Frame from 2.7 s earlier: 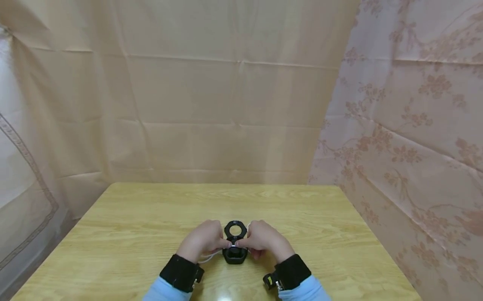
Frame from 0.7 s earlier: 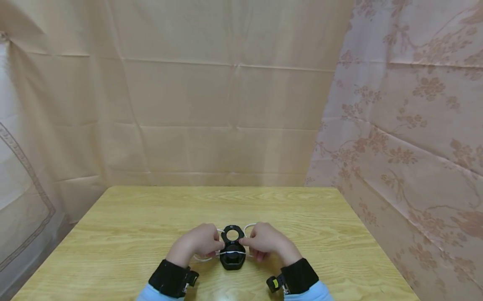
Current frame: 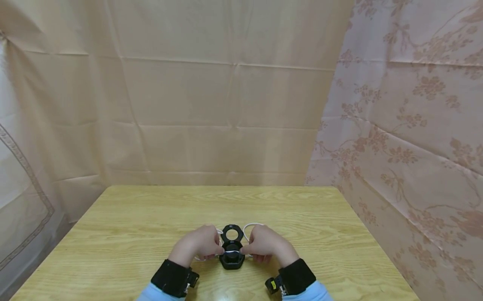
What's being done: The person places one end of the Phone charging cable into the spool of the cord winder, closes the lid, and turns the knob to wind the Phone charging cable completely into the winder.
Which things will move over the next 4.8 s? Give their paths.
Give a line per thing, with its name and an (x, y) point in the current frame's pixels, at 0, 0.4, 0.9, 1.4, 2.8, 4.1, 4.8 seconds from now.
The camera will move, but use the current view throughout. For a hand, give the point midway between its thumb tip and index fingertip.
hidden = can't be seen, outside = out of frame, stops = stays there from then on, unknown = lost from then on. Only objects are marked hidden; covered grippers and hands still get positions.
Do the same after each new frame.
left hand: (220, 254) (220, 255) (219, 254) (219, 246) (231, 231) (224, 229) (224, 226)
right hand: (247, 254) (248, 254) (247, 254) (250, 240) (236, 255) stops

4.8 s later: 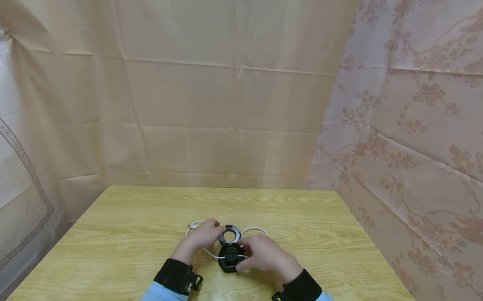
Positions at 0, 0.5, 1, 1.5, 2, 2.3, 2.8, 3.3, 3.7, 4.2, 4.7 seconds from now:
left hand: (224, 228) (224, 223) (224, 224) (225, 230) (227, 242) (228, 249) (228, 253) (228, 255) (230, 246) (229, 256) (229, 257)

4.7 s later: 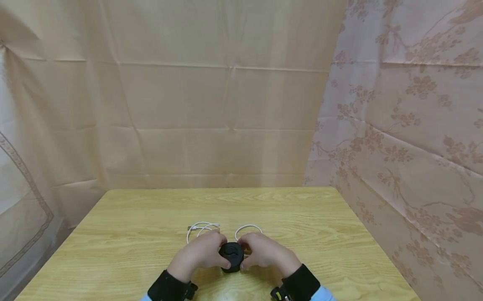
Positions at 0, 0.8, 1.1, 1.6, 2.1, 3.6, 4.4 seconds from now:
black cord winder with hinged lid: (232, 257) (232, 257) (233, 257) (233, 257) (235, 257) (228, 229) (223, 216)
left hand: (229, 258) (230, 259) (230, 257) (234, 251) (236, 259) (230, 228) (225, 214)
right hand: (240, 260) (240, 260) (239, 258) (244, 249) (245, 248) (251, 222) (240, 217)

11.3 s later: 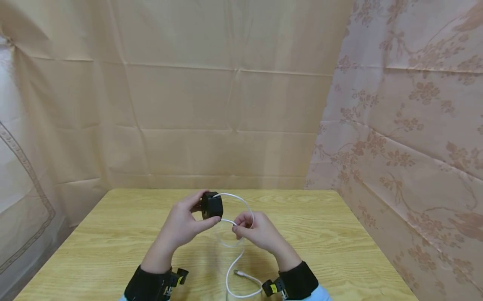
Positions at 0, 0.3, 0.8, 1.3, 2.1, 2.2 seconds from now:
black cord winder with hinged lid: (212, 206) (205, 201) (196, 198) (189, 196) (176, 194) hidden
white phone charging cable: (237, 229) (240, 226) (241, 223) (240, 215) (240, 214) hidden
left hand: (217, 205) (209, 200) (200, 197) (192, 194) (179, 192) unknown
right hand: (234, 229) (238, 229) (245, 229) (256, 225) (270, 223) unknown

